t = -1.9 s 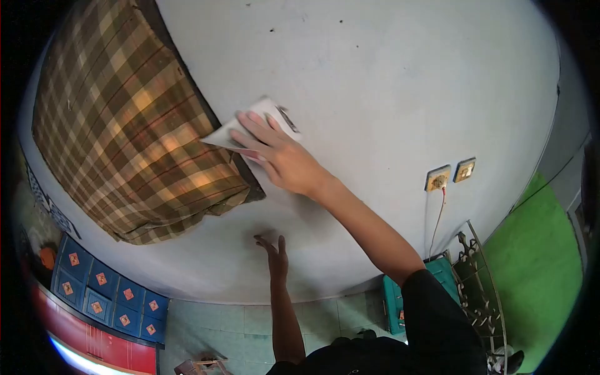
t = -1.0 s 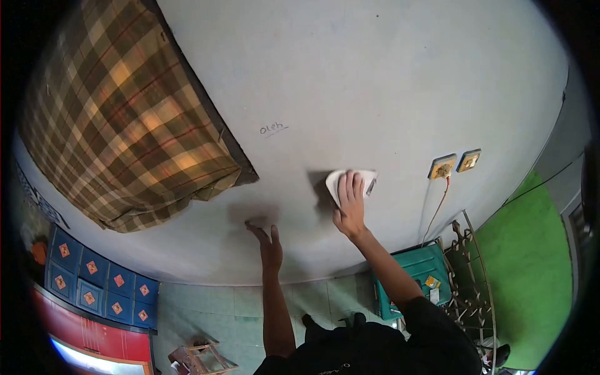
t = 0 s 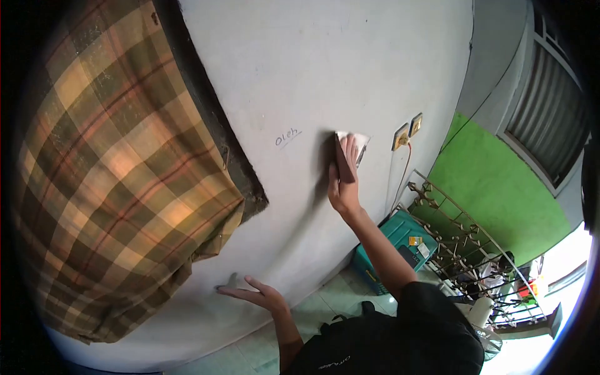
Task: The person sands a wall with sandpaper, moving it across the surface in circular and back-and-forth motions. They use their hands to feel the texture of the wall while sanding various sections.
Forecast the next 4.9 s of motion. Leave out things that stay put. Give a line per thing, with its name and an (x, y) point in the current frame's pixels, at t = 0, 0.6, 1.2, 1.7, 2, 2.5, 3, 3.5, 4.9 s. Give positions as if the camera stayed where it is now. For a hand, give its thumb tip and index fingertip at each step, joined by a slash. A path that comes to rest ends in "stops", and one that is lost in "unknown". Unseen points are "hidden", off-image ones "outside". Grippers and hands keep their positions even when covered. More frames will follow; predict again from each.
folded brown sandpaper sheet with white backing: (350, 152) (363, 103) (376, 67) (361, 83) (313, 230) (251, 284) (212, 317) (219, 332) (235, 320)
left hand: (247, 276)/(221, 286) (271, 243)/(236, 262) (272, 240)/(252, 246) (271, 246)/(235, 260) (282, 302)/(256, 304) (275, 334)/(268, 329) (231, 342)/(219, 339) (240, 329)/(228, 326) (231, 320)/(232, 312)
right hand: (336, 163)/(342, 137) (349, 116)/(356, 87) (361, 84)/(365, 57) (349, 103)/(352, 69) (311, 243)/(303, 222) (262, 284)/(241, 280) (219, 318)/(205, 319) (223, 336)/(209, 335) (244, 279)/(241, 273)

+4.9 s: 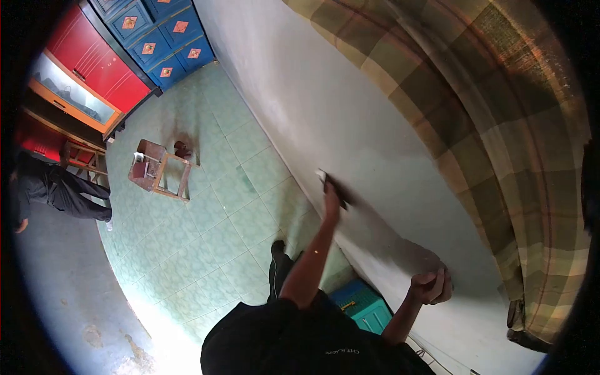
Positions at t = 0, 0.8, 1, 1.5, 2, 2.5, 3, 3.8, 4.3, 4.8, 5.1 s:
folded brown sandpaper sheet with white backing: (328, 186) (364, 232) (322, 190) (304, 163) (302, 167) (290, 147) (285, 142) (298, 147) (317, 159) (314, 167) (299, 163)
left hand: (329, 182)/(340, 182) (357, 219)/(359, 214) (321, 180)/(331, 180) (299, 153)/(311, 155) (298, 155)/(309, 156) (285, 137)/(294, 136) (286, 135)/(294, 134) (297, 143)/(298, 138) (309, 149)/(312, 143) (311, 160)/(317, 157) (297, 151)/(304, 149)
right hand: (434, 273)/(442, 269) (439, 271)/(446, 267) (425, 276)/(435, 274) (377, 243)/(371, 230) (370, 250)/(365, 234) (372, 234)/(361, 207) (373, 233)/(358, 208) (360, 236)/(353, 210) (362, 238)/(353, 215) (374, 245)/(369, 218) (374, 243)/(370, 217)

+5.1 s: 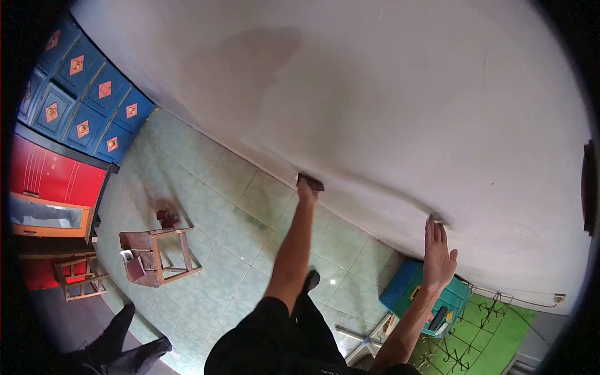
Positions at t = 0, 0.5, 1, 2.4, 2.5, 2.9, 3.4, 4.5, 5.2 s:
folded brown sandpaper sheet with white backing: (310, 182) (305, 178) (296, 171) (329, 194) (328, 193) (320, 190) (321, 189) (346, 198) (344, 204)
left hand: (303, 170)/(309, 163) (298, 166)/(306, 160) (293, 161)/(297, 157) (325, 186)/(331, 182) (324, 184)/(331, 179) (314, 181)/(321, 177) (316, 181)/(324, 177) (338, 188)/(345, 182) (338, 195)/(347, 192)
right hand: (458, 245)/(442, 218) (458, 245)/(443, 218) (460, 246)/(444, 219) (453, 249)/(427, 227) (452, 249)/(427, 227) unknown

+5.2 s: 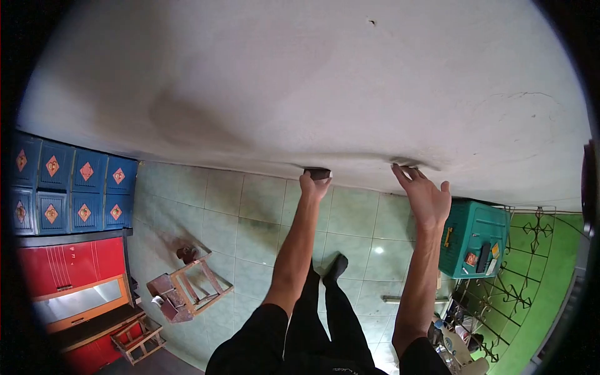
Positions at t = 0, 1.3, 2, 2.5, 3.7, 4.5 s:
folded brown sandpaper sheet with white backing: (318, 173) (345, 174) (350, 177) (353, 177) (332, 175) (305, 166)
left hand: (308, 167)/(317, 160) (335, 167)/(342, 159) (341, 170)/(349, 162) (344, 171)/(353, 162) (321, 166)/(328, 159) (286, 156)/(296, 141)

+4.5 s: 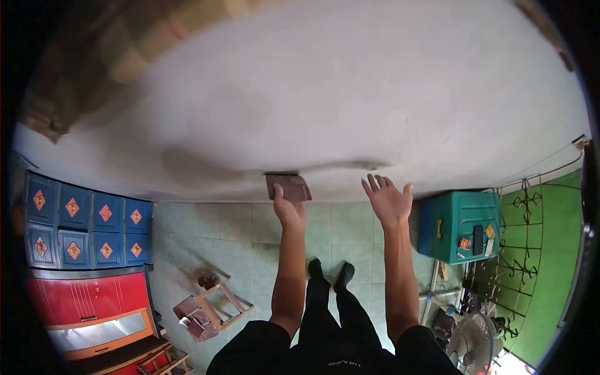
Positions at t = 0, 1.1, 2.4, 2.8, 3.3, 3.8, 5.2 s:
folded brown sandpaper sheet with white backing: (288, 187) (216, 177) (213, 183) (228, 189) (239, 190) (244, 190) (234, 178)
left hand: (274, 182)/(280, 171) (202, 171)/(212, 167) (208, 176)/(211, 170) (231, 185)/(229, 176) (242, 184)/(238, 180) (243, 179)/(251, 178) (239, 174)/(241, 169)
right hand: (410, 181)/(381, 172) (365, 107)/(311, 116) (325, 82)/(321, 93) (294, 72)/(310, 83) (328, 85)/(322, 83) (289, 71)/(313, 79) (308, 80)/(309, 79)

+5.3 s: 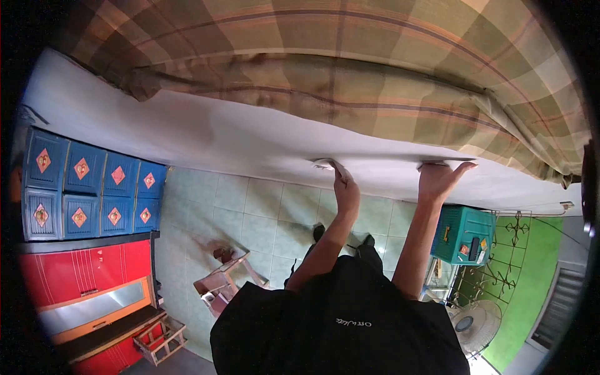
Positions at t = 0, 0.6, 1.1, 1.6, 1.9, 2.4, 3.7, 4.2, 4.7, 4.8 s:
folded brown sandpaper sheet with white backing: (334, 169) (320, 172) (332, 167) (321, 169) (329, 169) (329, 174) (303, 162) (295, 173) (270, 166) (255, 160)
left hand: (348, 171)/(342, 163) (318, 161)/(328, 166) (338, 165)/(342, 162) (333, 163)/(324, 160) (338, 168)/(332, 162) (329, 162)/(339, 167) (318, 169)/(305, 157) (293, 162)/(301, 164) (263, 156)/(273, 160) (251, 155)/(259, 153)
right hand: (476, 165)/(445, 138) (471, 163)/(431, 144) (475, 163)/(438, 143) (474, 164)/(436, 144) (473, 164)/(435, 142) (475, 163)/(443, 161) (479, 168)/(438, 143) (479, 173)/(444, 141) (381, 167)/(351, 166) (359, 165)/(327, 162)

